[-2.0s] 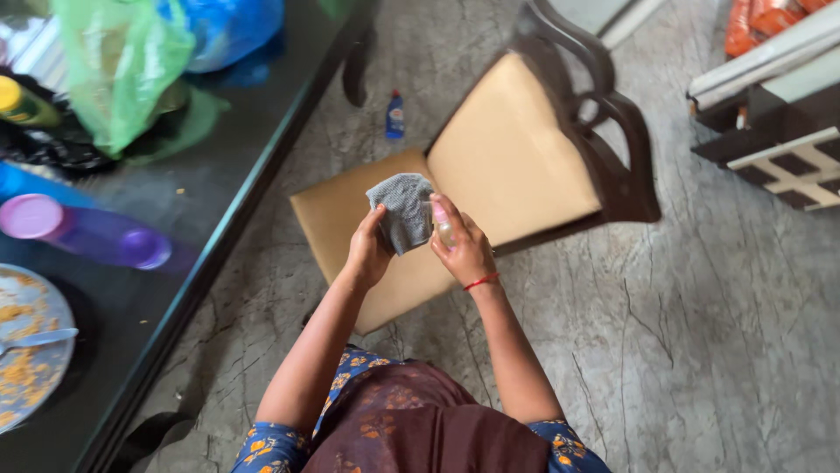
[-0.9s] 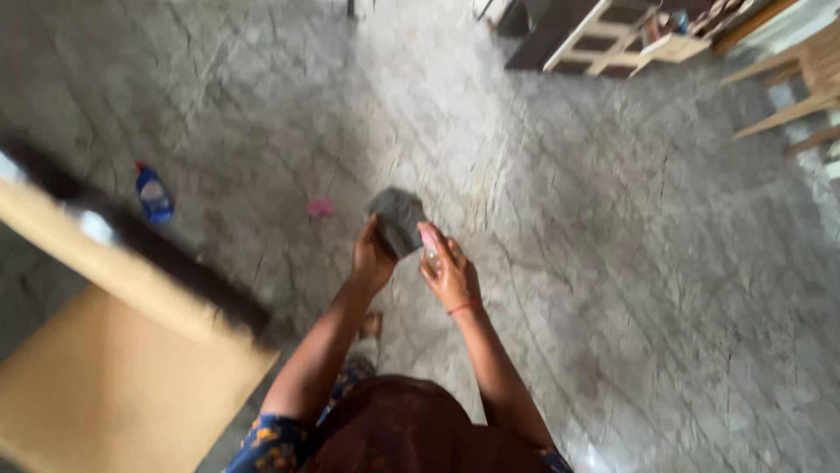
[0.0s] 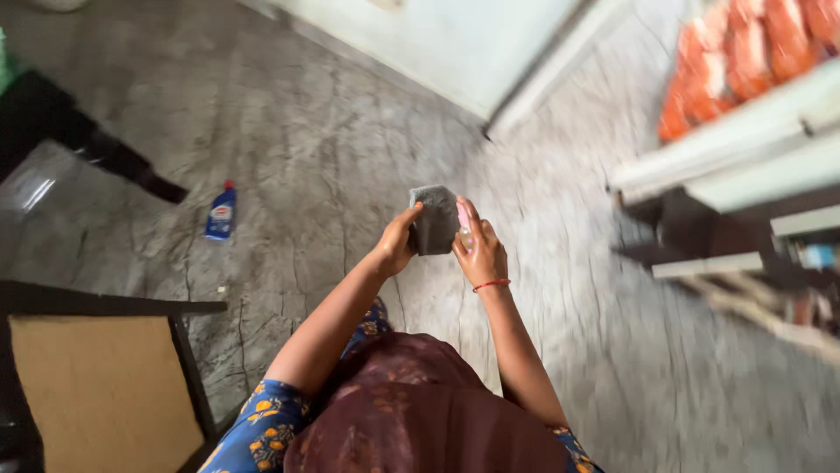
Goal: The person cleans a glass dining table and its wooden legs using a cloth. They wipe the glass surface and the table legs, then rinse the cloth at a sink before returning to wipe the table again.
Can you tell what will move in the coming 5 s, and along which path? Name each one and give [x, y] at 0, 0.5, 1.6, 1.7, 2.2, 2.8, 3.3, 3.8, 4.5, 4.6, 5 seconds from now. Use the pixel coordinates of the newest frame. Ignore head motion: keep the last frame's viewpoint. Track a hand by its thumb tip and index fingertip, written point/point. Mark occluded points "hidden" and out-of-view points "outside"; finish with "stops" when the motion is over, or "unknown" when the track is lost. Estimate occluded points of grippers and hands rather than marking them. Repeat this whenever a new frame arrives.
grey cloth: [434, 218] [347, 79] outside outside outside outside outside [61, 8] outside outside [2, 51]
small spray bottle with pink top: [465, 226] [369, 61] outside outside outside outside outside outside stops
small strip of corn husk: hidden hidden outside outside outside outside outside outside [97, 56] [106, 83] hidden
left hand: [416, 206]/[432, 211] [323, 72]/[342, 74] outside outside outside outside [3, 1]/outside [41, 9]/[48, 24] [75, 55]/[65, 54] [102, 69]/[86, 71] [79, 84]/[84, 98]
right hand: [457, 239]/[464, 199] [367, 75]/[350, 30] outside outside outside outside outside [43, 0]/[45, 16] outside outside [23, 60]/[9, 54]

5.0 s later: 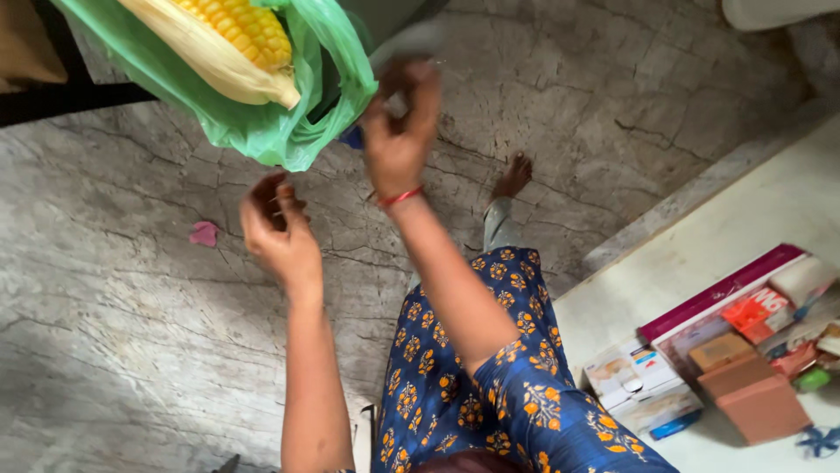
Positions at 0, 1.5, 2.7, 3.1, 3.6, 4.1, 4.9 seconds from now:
grey cloth: [404, 55] [380, 92] hidden [350, 119] [409, 49] outside outside
left hand: [290, 188]/[273, 181] [301, 196]/[309, 185] [300, 193]/[309, 181] [228, 200]/[252, 190] [340, 145]/[341, 150] [459, 45]/outside [475, 49]/[466, 37]
right hand: [372, 92]/[395, 66] [370, 121]/[365, 109] unknown

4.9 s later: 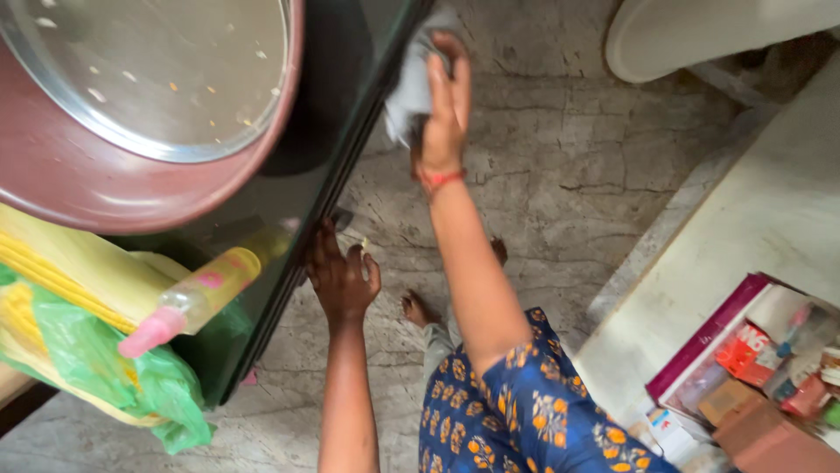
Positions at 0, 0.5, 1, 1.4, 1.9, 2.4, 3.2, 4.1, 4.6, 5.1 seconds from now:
grey cloth: [417, 79] [313, 251] [353, 171] [382, 113] outside [450, 3] outside outside outside outside
left hand: [363, 252]/[355, 246] [363, 254]/[351, 243] [384, 211]/[368, 185] [399, 205]/[375, 185] [425, 122]/[418, 87] [472, 49]/[501, 16] [515, 34]/outside [504, 10]/[508, 4] [453, 73]/[454, 50] [497, 21]/[498, 19]
right hand: [421, 63]/[428, 36] [308, 255]/[323, 225] unknown

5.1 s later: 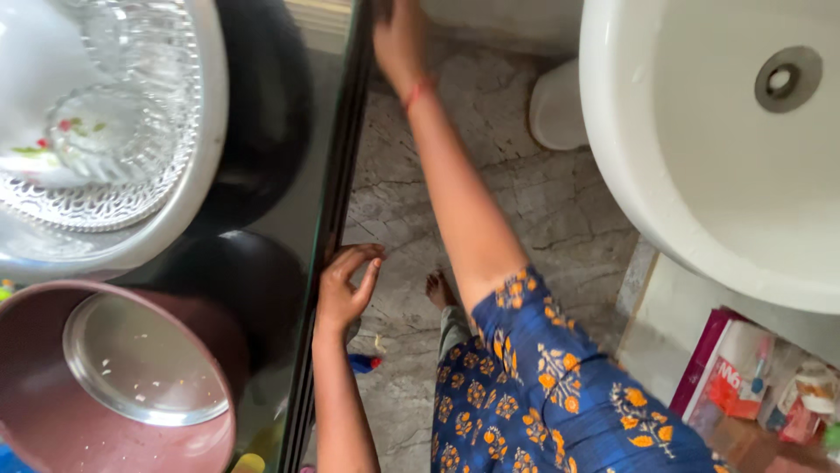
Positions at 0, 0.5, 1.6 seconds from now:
grey cloth: [381, 11] [330, 293] [418, 325]
left hand: [377, 259]/[378, 255] [376, 390]/[375, 386] [248, 394]/[260, 366]
right hand: [379, 7]/outside [348, 309]/[336, 290] [434, 328]/[416, 300]

